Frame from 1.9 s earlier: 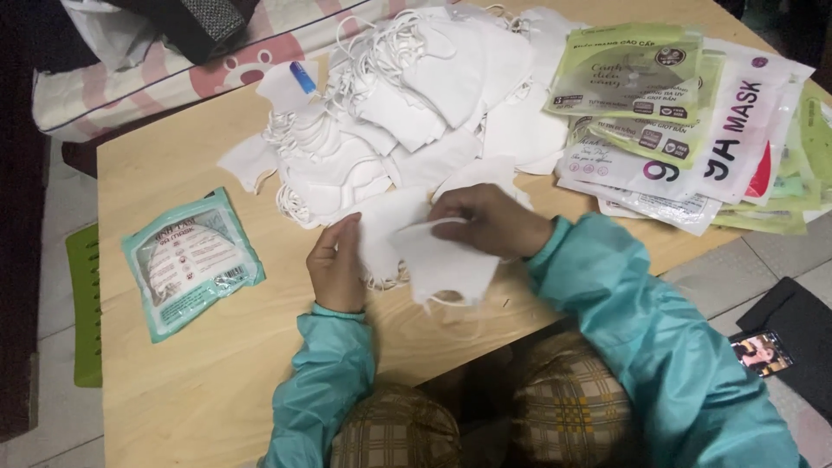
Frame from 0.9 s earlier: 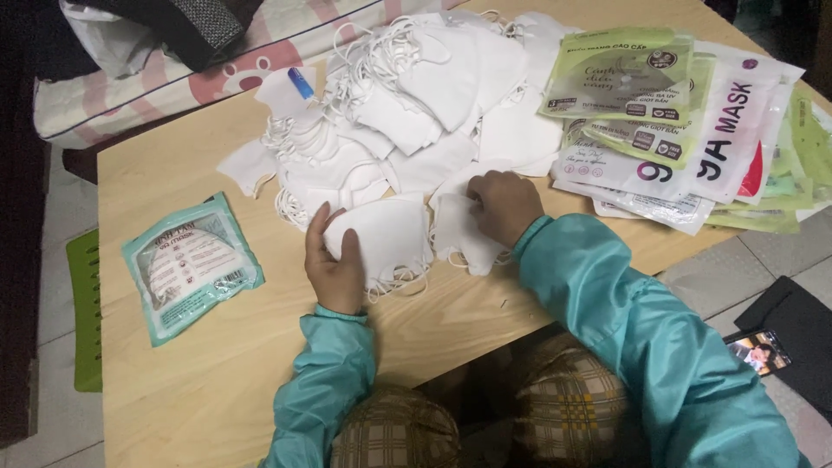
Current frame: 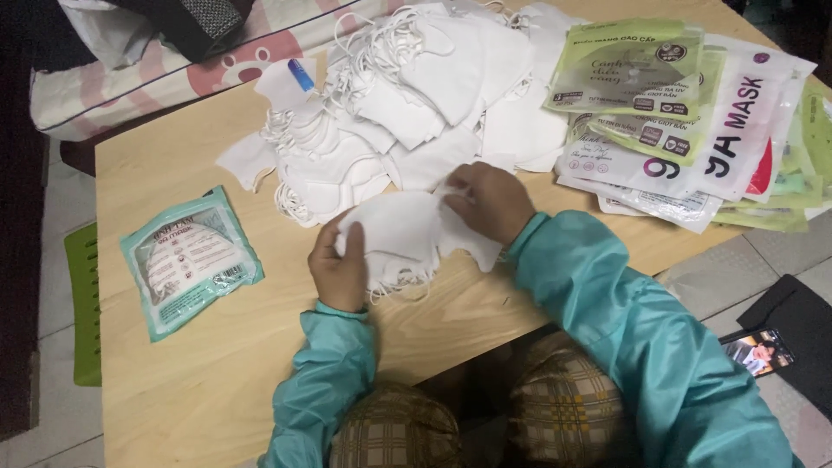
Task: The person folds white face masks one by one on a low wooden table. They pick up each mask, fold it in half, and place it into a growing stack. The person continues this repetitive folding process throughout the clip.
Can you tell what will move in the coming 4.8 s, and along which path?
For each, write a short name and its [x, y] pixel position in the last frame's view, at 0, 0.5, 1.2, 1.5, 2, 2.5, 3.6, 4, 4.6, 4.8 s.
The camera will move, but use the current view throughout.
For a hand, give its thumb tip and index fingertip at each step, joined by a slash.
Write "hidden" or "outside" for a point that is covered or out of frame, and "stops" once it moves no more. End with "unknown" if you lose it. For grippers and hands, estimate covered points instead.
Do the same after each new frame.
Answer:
white face mask: [468, 231] [465, 216] [401, 234] [400, 228] [400, 228] hidden hidden hidden hidden hidden
white face mask: hidden hidden hidden [471, 205] [458, 168] [405, 222] [402, 228] hidden hidden hidden
white face mask: hidden hidden hidden hidden hidden hidden [464, 178] [410, 209] [393, 222] [396, 226]
left hand: [357, 228]/[353, 214] [353, 230]/[358, 217] [366, 229]/[364, 221] [364, 222]/[362, 214] [356, 223]/[352, 213] [358, 220]/[368, 204] [375, 235]/[382, 218] [371, 222]/[381, 212] [372, 230]/[354, 211] [386, 233]/[359, 201]
right hand: [453, 199]/[450, 184] [479, 184]/[476, 178] [435, 188]/[430, 180] [487, 181]/[504, 141] [491, 145]/[491, 139] [427, 189]/[427, 186] [491, 161]/[494, 154] [442, 190]/[447, 183] [467, 204]/[474, 180] [477, 199]/[469, 194]

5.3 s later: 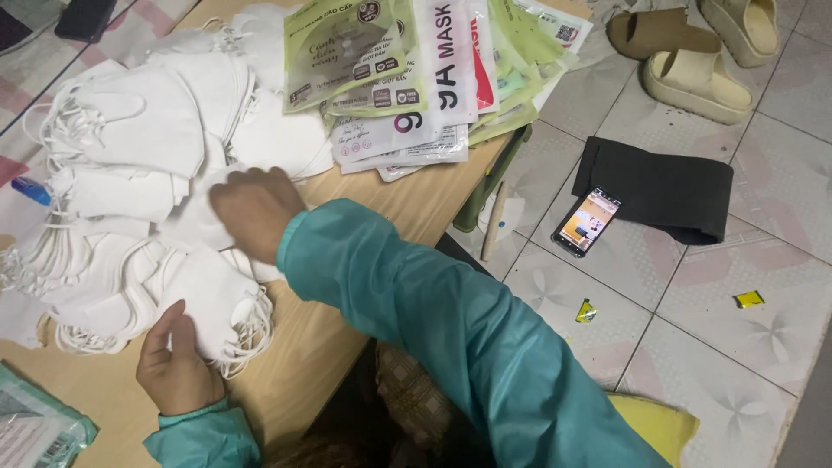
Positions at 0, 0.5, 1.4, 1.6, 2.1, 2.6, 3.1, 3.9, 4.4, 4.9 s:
white face mask: [204, 214] [172, 291] [212, 299] [211, 303] hidden hidden hidden hidden hidden hidden
white face mask: hidden hidden [277, 225] [281, 231] [219, 274] [195, 301] [196, 300] hidden hidden hidden
white face mask: hidden hidden hidden hidden hidden hidden [273, 247] [170, 305] [209, 303] [211, 305]
white face mask: hidden hidden hidden hidden hidden hidden hidden hidden [290, 217] [276, 251]
left hand: [181, 318]/[177, 306] [101, 368]/[173, 349] [185, 323]/[179, 321] [193, 320]/[140, 313] [183, 319]/[180, 308] [161, 326]/[156, 304] [172, 324]/[158, 303] [98, 367]/[154, 293] [171, 325]/[167, 304] [173, 326]/[163, 306]
right hand: [245, 219]/[232, 214] [207, 278]/[200, 278] [285, 249]/[280, 250] [286, 249]/[284, 246] [216, 236]/[217, 241] [229, 243]/[232, 237] [295, 235]/[280, 238] [187, 280]/[173, 274] [233, 254]/[223, 251] [297, 236]/[284, 236]

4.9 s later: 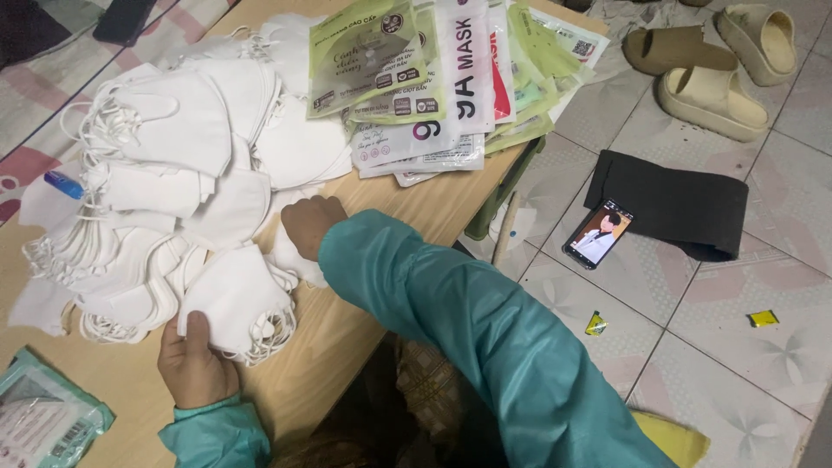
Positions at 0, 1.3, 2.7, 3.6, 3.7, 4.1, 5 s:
stack of white face masks: [237, 302] [215, 302] [225, 303] [204, 318] [199, 325] [131, 347] [246, 315]
white face mask: [294, 247] [191, 302] hidden hidden hidden hidden hidden
white face mask: hidden [224, 218] [214, 298] hidden hidden hidden hidden
white face mask: hidden hidden [304, 243] [183, 316] [178, 327] [121, 345] hidden
left hand: [195, 313]/[186, 294] [152, 325]/[147, 315] [179, 323]/[163, 309] [109, 349]/[142, 298] [152, 326]/[148, 313] [97, 368]/[88, 363] [219, 310]/[181, 298]
right hand: [315, 234]/[302, 233] [234, 180]/[238, 167] [322, 211]/[312, 202] [197, 283]/[197, 272] [183, 289]/[190, 258] [246, 341]/[228, 325] [299, 222]/[303, 190]

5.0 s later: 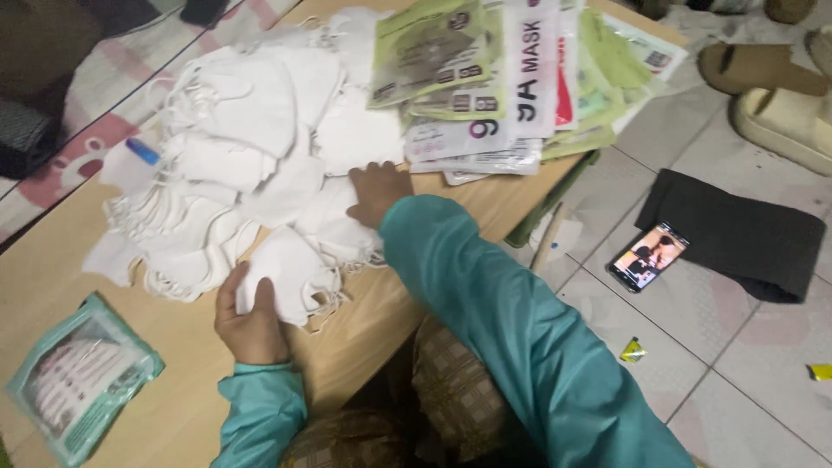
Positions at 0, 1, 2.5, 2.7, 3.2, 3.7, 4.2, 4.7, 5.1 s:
left hand: [268, 282]/[236, 265] [256, 288]/[249, 282] [264, 291]/[247, 278] [266, 293]/[254, 282] [249, 291]/[259, 285] [263, 292]/[259, 281] [268, 292]/[261, 278] [257, 288]/[262, 276] [266, 290]/[261, 276]
right hand: [348, 209]/[355, 178] [290, 226]/[286, 187] [353, 247]/[346, 217] [361, 232]/[358, 218] [272, 306]/[285, 303] [365, 244]/[356, 224] [363, 243]/[345, 224] [283, 316]/[261, 294] [355, 253]/[349, 232]

